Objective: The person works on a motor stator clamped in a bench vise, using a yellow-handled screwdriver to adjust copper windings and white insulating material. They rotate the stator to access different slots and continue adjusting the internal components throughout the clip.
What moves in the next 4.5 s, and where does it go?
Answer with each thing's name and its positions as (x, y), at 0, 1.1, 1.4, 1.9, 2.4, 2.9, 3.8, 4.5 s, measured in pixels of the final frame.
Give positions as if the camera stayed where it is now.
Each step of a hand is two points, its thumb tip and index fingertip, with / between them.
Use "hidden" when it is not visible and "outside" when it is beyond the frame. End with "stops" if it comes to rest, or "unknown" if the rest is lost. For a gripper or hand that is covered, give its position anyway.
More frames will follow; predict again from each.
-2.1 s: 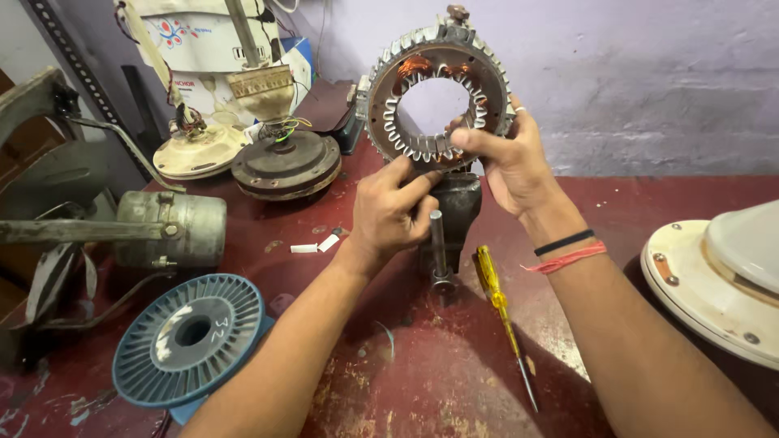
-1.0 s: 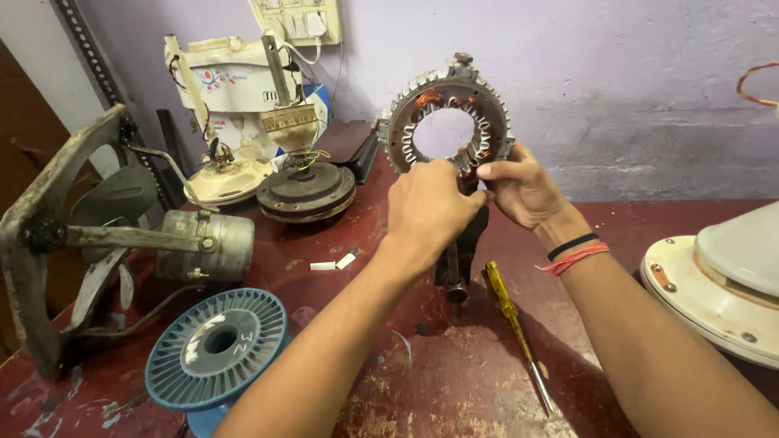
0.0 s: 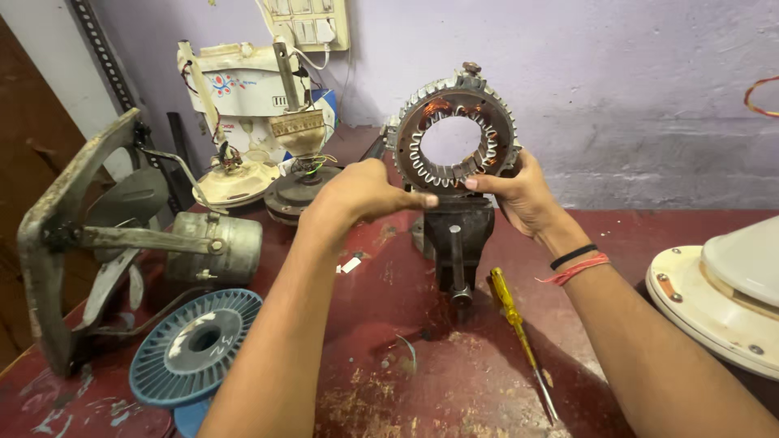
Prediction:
left hand: (425, 206)/(386, 207) (457, 185)/(439, 149) (459, 187)/(441, 150) (460, 191)/(439, 146) (459, 187)/(442, 151) (455, 184)/(439, 144) stops
right hand: (469, 182)/(473, 144) (471, 181)/(474, 145) (470, 191)/(473, 149) (470, 186)/(479, 144) (468, 181)/(475, 145) (468, 183)/(471, 146) (474, 180)/(474, 144) (490, 187)/(503, 198)

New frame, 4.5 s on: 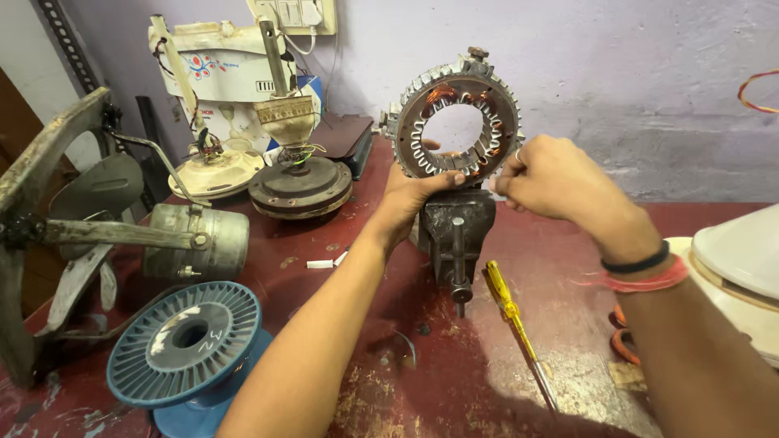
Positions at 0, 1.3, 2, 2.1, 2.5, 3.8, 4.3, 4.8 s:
thin copper wire strand: hidden hidden hidden hidden hidden (504, 186) (467, 152) (465, 144)
left hand: (459, 178)/(438, 145) (457, 176)/(445, 154) (460, 179)/(444, 156) (461, 178)/(444, 153) (405, 113)/(400, 104) (488, 220)/(496, 193) (455, 162)/(453, 153) (363, 127)/(404, 139)
right hand: (496, 184)/(507, 195) (495, 216)/(496, 228) (534, 345)/(531, 373) (541, 357)/(534, 383) (543, 355)/(534, 381) (512, 183)/(521, 193) (478, 143)/(489, 149) (464, 141)/(473, 136)

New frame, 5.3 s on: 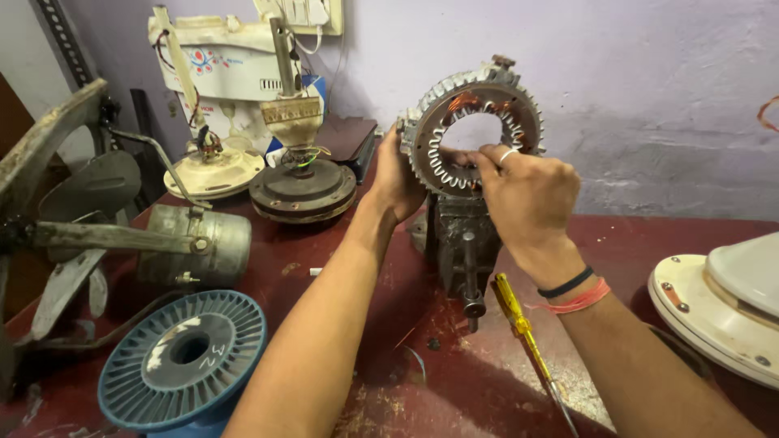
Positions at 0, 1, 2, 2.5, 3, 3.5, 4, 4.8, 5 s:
thin copper wire strand: (473, 158) (473, 160) (477, 164) (489, 150) (491, 166) (494, 159) (483, 157) (468, 208) (475, 204)
left hand: (402, 117)/(457, 141) (401, 118)/(459, 134) (375, 121)/(430, 113) (480, 154)/(458, 153) (473, 169)/(467, 161) (374, 95)/(391, 123) (399, 107)/(459, 120) (412, 117)/(461, 120) (411, 117)/(466, 128)
right hand: (476, 155)/(486, 152) (477, 151)/(486, 153) (484, 157)/(488, 157) (487, 148)/(493, 152) (511, 161)/(519, 154) (503, 152)/(504, 139) (489, 155)/(488, 148) (478, 194)/(486, 180) (479, 193)/(483, 187)

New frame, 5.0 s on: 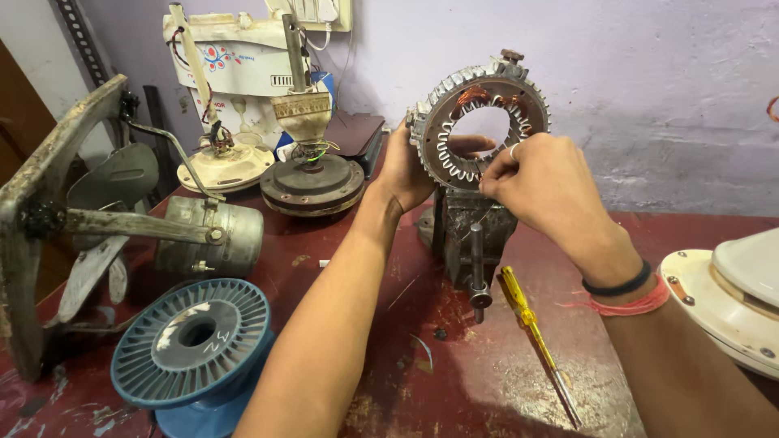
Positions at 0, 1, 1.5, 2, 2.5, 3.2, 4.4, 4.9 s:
thin copper wire strand: (481, 195) (479, 195) (497, 191) (497, 176) (499, 179) (502, 196) hidden hidden
left hand: (418, 111)/(471, 122) (413, 119)/(460, 134) (418, 122)/(465, 135) (419, 114)/(470, 127) (422, 114)/(467, 121) (430, 122)/(474, 155) (429, 129)/(469, 140) (423, 128)/(452, 136)
right hand: (485, 184)/(489, 178) (487, 187)/(496, 178) (509, 182)/(514, 187) (505, 168)/(517, 171) (507, 172)/(521, 172) (510, 190)/(529, 211) (495, 189)/(493, 145) (497, 181)/(497, 146)

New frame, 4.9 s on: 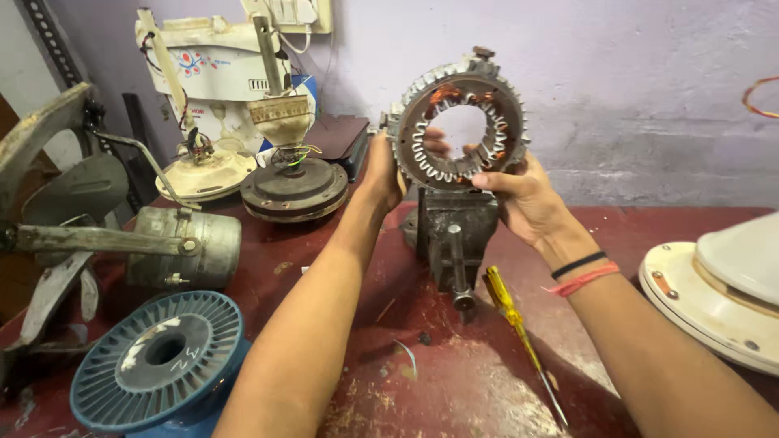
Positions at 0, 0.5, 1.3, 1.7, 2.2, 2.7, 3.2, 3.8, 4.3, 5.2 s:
left hand: (404, 127)/(434, 135) (378, 134)/(377, 157) (478, 241)/(467, 234) (464, 228)/(489, 233) (474, 239)/(495, 242) (459, 203)/(462, 166) (456, 197)/(469, 181) (458, 194)/(464, 183) (459, 191)/(465, 178) (400, 176)/(380, 185)
right hand: (476, 180)/(476, 144) (483, 188)/(485, 149) (486, 180)/(485, 150) (492, 176)/(490, 149) (492, 175)/(487, 149) (480, 178)/(484, 155) (480, 187)/(482, 155) (477, 183)/(480, 151) (480, 180)/(481, 148) (541, 139)/(519, 142)

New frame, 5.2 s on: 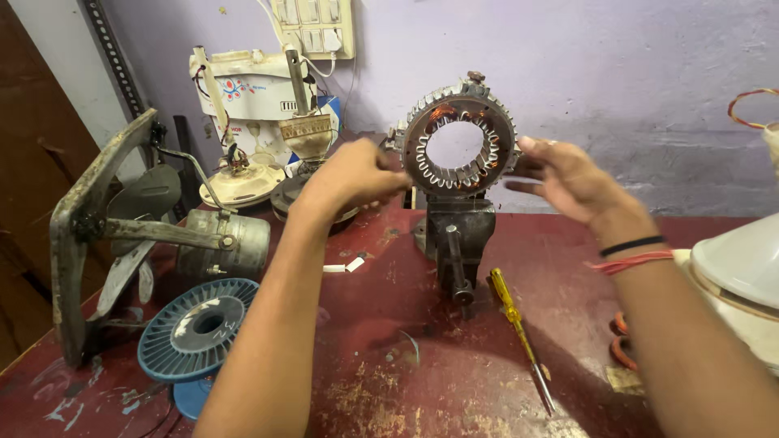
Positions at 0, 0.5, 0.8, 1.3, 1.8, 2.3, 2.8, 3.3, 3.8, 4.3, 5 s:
yellow-handled screwdriver: (520, 331) (519, 325) (540, 289) (492, 129) (502, 133) (501, 136) (467, 146) (435, 157) (445, 149) (442, 152) (472, 134)
left hand: (401, 181)/(385, 190) (447, 196)/(443, 159) (448, 195)/(435, 143) (447, 197)/(444, 151) (447, 197)/(446, 155) (447, 198)/(446, 155) (447, 192)/(445, 153) (454, 188)/(440, 153) stops
right hand: (527, 149)/(510, 152) (498, 289)/(515, 290) (532, 224)/(539, 229) (555, 79)/(588, 83) (567, 86)/(595, 79) (567, 87)/(593, 81) (526, 105)/(548, 87) (504, 133)/(517, 106) (526, 113)/(539, 90) (517, 126)/(528, 95) (503, 131)/(497, 125)

